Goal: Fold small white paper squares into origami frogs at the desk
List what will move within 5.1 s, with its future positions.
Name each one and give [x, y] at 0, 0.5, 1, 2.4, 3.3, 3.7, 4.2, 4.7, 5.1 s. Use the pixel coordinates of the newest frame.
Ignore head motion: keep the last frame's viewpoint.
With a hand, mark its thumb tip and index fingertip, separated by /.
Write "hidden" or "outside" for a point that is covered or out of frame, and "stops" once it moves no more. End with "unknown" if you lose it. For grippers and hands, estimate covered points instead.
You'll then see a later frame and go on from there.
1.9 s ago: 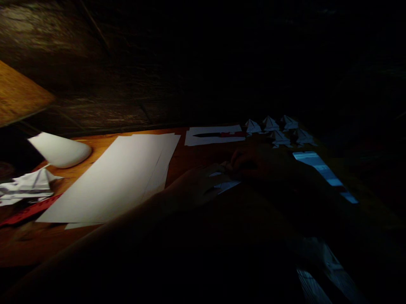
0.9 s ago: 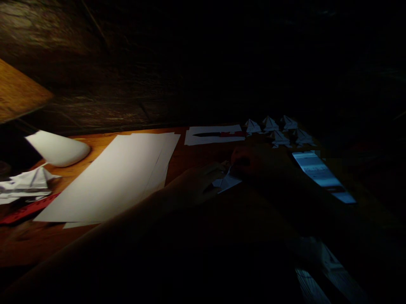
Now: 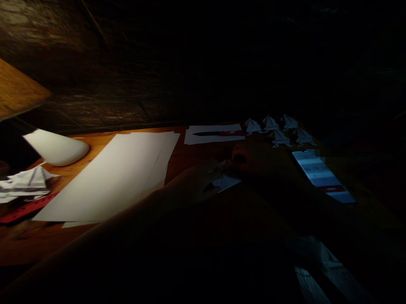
right hand: [230, 164]/[235, 166] [229, 165]/[234, 165] [231, 162]/[232, 163] [231, 162]/[234, 164] [231, 164]/[224, 160] [229, 161]/[226, 161] stops

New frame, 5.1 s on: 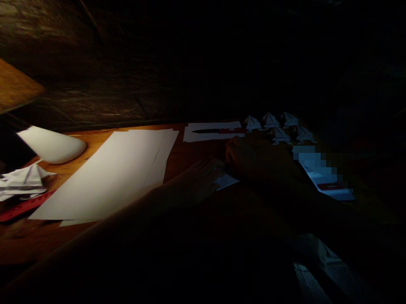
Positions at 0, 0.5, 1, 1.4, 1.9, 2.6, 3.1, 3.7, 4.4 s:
left hand: [216, 184]/[226, 176] [216, 184]/[228, 176] [216, 185]/[227, 176] [217, 185]/[227, 177] [217, 184]/[229, 176] [217, 185]/[227, 176] [216, 185]/[233, 172] [216, 184]/[229, 174] [217, 184]/[226, 176]
right hand: [228, 156]/[228, 159] [229, 156]/[230, 158] [232, 154]/[228, 153] [229, 158]/[227, 153] [228, 160]/[227, 159] [229, 164]/[225, 158] [230, 164]/[224, 158] [227, 168]/[223, 158] [230, 165]/[221, 153]

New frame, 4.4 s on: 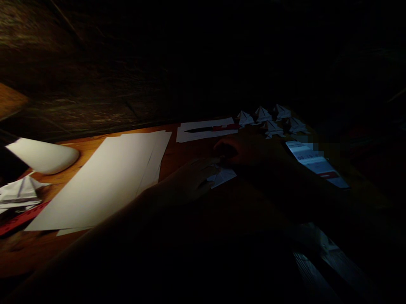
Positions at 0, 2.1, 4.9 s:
left hand: [212, 183]/[221, 173] [212, 182]/[220, 161] [211, 184]/[218, 179]

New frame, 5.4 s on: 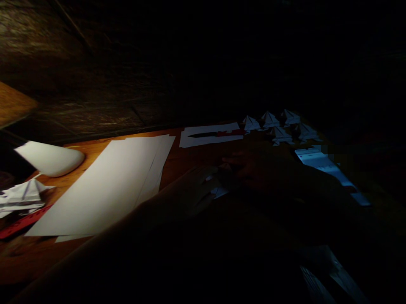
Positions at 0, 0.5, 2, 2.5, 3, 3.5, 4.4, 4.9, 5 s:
small white folded origami paper: [218, 186] [218, 186] [212, 166] [212, 171] [213, 166] [215, 170] stops
left hand: [213, 194]/[225, 184] [212, 194]/[224, 185] [214, 173]/[209, 166] [214, 168]/[212, 164] [213, 168]/[211, 169] [215, 170]/[211, 174] [217, 180]/[211, 179] [215, 175]/[214, 172] [213, 171]/[212, 173]

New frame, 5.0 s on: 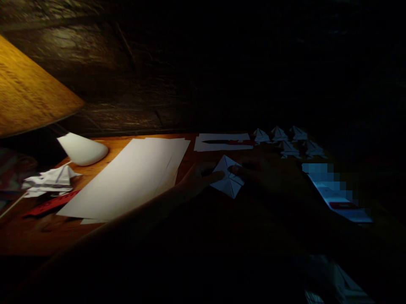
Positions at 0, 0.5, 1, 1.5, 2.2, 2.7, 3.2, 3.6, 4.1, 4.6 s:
small white folded origami paper: [228, 176] [226, 181] [227, 171] [224, 170] [227, 162] [225, 166] [226, 170] [223, 182] stops
left hand: [227, 175]/[223, 177] [224, 175]/[210, 182] [214, 162]/[220, 168] [222, 169]/[221, 169] [219, 167]/[216, 163] [215, 167]/[213, 164] [204, 173]/[221, 161] [215, 179]/[224, 174] [217, 182]/[223, 178] [218, 188]/[224, 181]
right hand: [229, 167]/[236, 176] [230, 171]/[241, 182] [234, 160]/[237, 171] [228, 173]/[231, 176] [231, 167]/[236, 166] [233, 172]/[237, 166] [238, 177]/[235, 176] [232, 182]/[229, 180] [232, 186]/[227, 183] [231, 187]/[228, 183]

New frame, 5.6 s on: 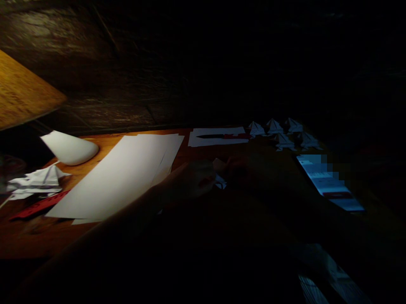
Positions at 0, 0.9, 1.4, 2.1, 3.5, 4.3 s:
left hand: [213, 182]/[213, 183] [215, 179]/[215, 180] [214, 181]/[209, 180] [217, 181]/[217, 178] [220, 177]/[218, 179] [219, 176]/[215, 169]
right hand: [231, 182]/[229, 183] [230, 175]/[226, 177] [230, 178]/[229, 177] [230, 178]/[230, 175] [229, 177]/[229, 177] [228, 177]/[228, 171]

